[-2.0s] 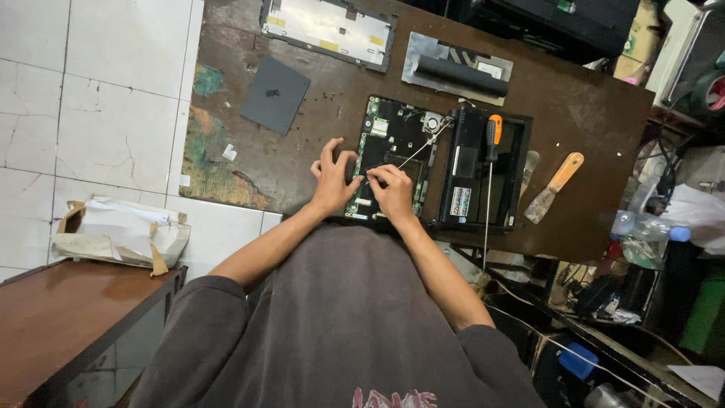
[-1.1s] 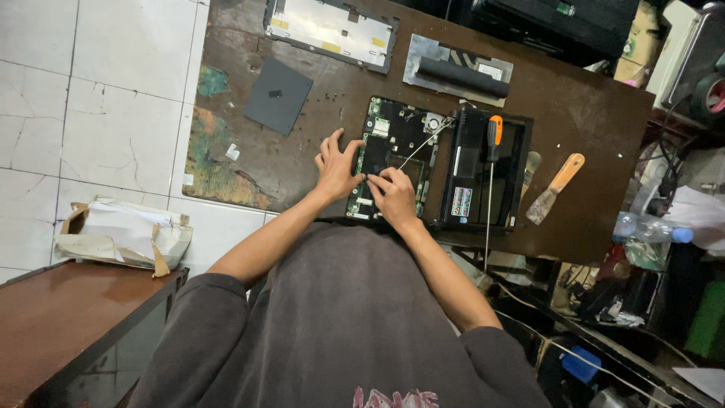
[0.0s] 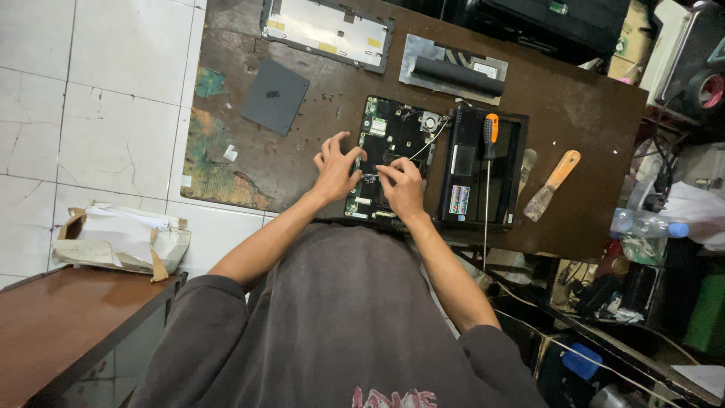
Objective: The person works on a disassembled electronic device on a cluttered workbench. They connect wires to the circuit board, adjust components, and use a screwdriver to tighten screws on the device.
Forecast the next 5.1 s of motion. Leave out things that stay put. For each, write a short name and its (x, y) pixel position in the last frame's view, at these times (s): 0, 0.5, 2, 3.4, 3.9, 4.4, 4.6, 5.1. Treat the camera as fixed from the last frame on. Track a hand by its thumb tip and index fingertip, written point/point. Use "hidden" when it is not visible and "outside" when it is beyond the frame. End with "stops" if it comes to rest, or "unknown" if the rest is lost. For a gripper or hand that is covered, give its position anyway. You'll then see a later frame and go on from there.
thin white cable: (424, 147) (424, 149) (421, 156) (412, 158) (405, 152) (409, 159) stops
left hand: (361, 174)/(363, 161) (351, 187)/(364, 181) (373, 170)/(388, 156) (360, 180)/(359, 179) (363, 178)/(356, 157) (362, 180)/(355, 161) (361, 179)/(356, 170) (362, 180)/(359, 176)
right hand: (379, 172)/(378, 168) (382, 171)/(375, 163) (442, 186)/(448, 174) (371, 193)/(371, 183) (380, 201)/(379, 188) (392, 206)/(391, 196) (401, 203)/(401, 192) (443, 200)/(442, 192)

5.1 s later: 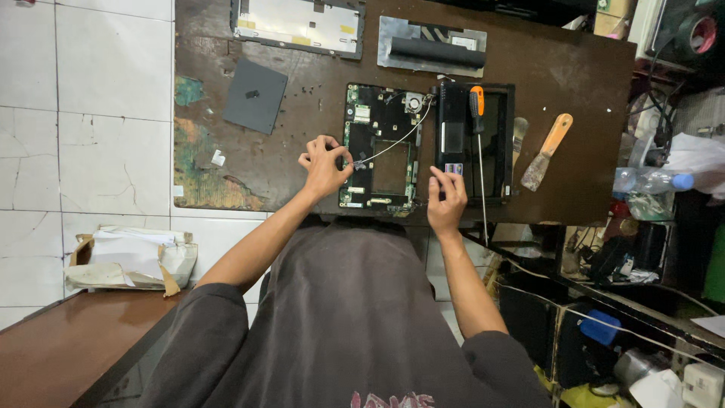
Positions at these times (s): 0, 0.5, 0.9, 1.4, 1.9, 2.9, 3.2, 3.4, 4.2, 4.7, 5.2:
thin white cable: (400, 141) (401, 139) (401, 140) (405, 138) (404, 140) (403, 139) (391, 127) (381, 126) (378, 111) stops
left hand: (352, 168)/(347, 165) (351, 169)/(348, 165) (349, 168)/(348, 160) (355, 166)/(350, 155) (361, 183)/(364, 172) (320, 188)/(323, 198) (323, 184)/(332, 188) (343, 174)/(354, 168) (363, 159)/(377, 142) (375, 133)/(383, 123) (372, 121)/(380, 103)
right hand: (434, 178)/(432, 170) (429, 190)/(428, 184) (416, 197)/(414, 193) (410, 199)/(413, 194) (417, 196)/(417, 192) (409, 156)/(419, 134) (393, 130)/(393, 112) (380, 124)/(379, 114) (377, 121)/(375, 109) (388, 122)/(380, 108) (394, 106)/(384, 98)

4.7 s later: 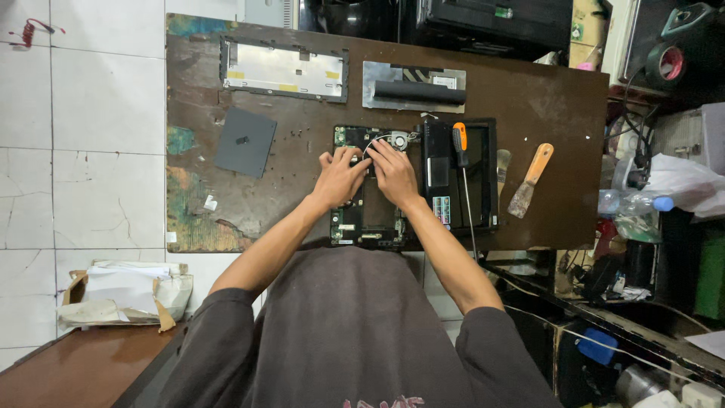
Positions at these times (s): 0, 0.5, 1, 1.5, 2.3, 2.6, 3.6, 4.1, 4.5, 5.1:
thin white cable: (366, 151) (366, 151) (366, 155) (367, 154) (365, 154) (364, 152) (371, 140) stops
left hand: (362, 173)/(369, 163) (359, 161)/(365, 144) (360, 167)/(366, 148) (364, 158)/(367, 149) (364, 153)/(369, 136) (361, 155)/(370, 141) (364, 153)/(366, 142) (371, 142)/(368, 142) stops
right hand: (374, 162)/(366, 150) (379, 145)/(369, 138) (376, 145)/(371, 143) (376, 141)/(373, 137) (373, 139)/(375, 138) (374, 141)/(374, 139) (393, 137)/(389, 132) (392, 134)/(388, 132) (384, 134)/(385, 134) (382, 134)/(384, 131)

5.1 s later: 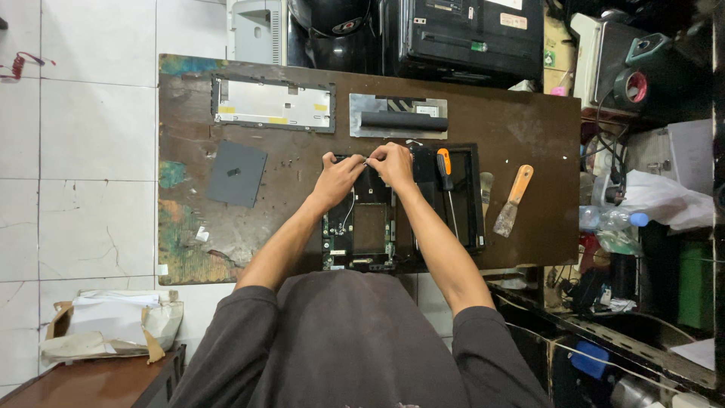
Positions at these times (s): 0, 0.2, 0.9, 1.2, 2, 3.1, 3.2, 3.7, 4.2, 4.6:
left hand: (354, 171)/(359, 170) (357, 170)/(355, 169) (357, 168)/(351, 167) (355, 168)/(355, 164) (353, 182)/(359, 164) (360, 193)/(369, 170) (362, 193)/(370, 168) (357, 212)/(363, 184) (339, 219)/(341, 192) (334, 226)/(338, 198)
right hand: (369, 161)/(371, 159) (369, 162)/(370, 159) (370, 168)/(368, 165) (370, 169)/(364, 165) (370, 188)/(363, 171) (417, 223)/(428, 211) (415, 225)/(427, 212) (407, 224)/(418, 212) (387, 181)/(395, 180) (390, 177)/(396, 182)

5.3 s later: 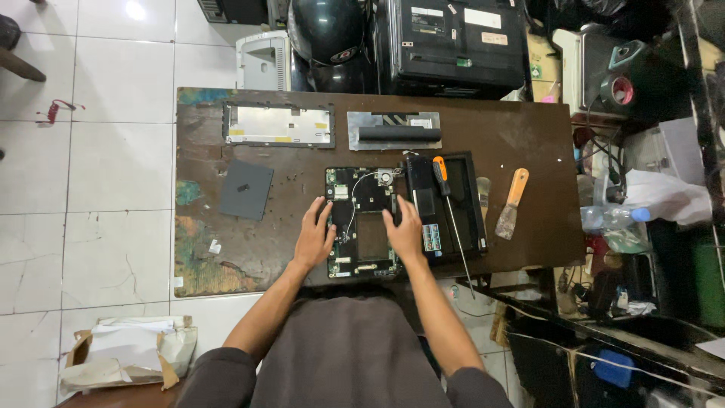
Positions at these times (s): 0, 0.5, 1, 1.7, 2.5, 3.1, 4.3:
left hand: (333, 227)/(332, 203) (328, 226)/(331, 207) (327, 225)/(327, 202) (327, 227)/(328, 204) (325, 227)/(325, 203) (325, 227)/(323, 201) (283, 182)/(279, 181)
right hand: (384, 212)/(398, 196) (393, 241)/(398, 222) stops

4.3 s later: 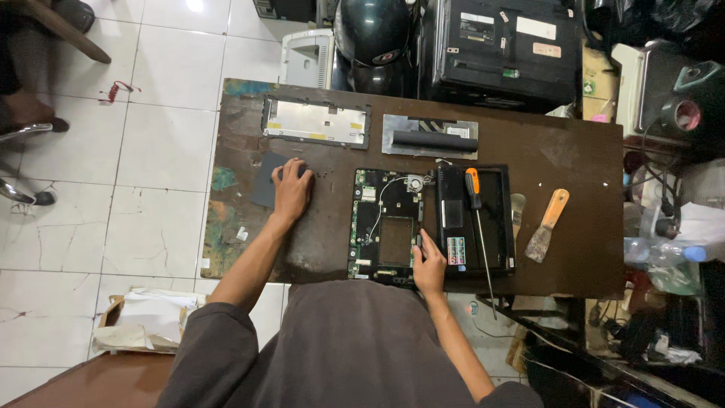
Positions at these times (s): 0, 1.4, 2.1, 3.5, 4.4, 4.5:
orange and black screwdriver: (476, 206) (529, 188) (544, 267) (535, 263) (503, 219) (501, 219)
left hand: (313, 179)/(309, 178) (392, 228)/(392, 223) (386, 222)/(387, 218) (392, 234)/(387, 214) (401, 236)/(409, 215) (401, 237)/(410, 215)
right hand: (415, 249)/(421, 230) (510, 202)/(533, 193) (568, 261)/(548, 249) (556, 251)/(538, 242) (516, 207)/(504, 196) (514, 208)/(502, 197)

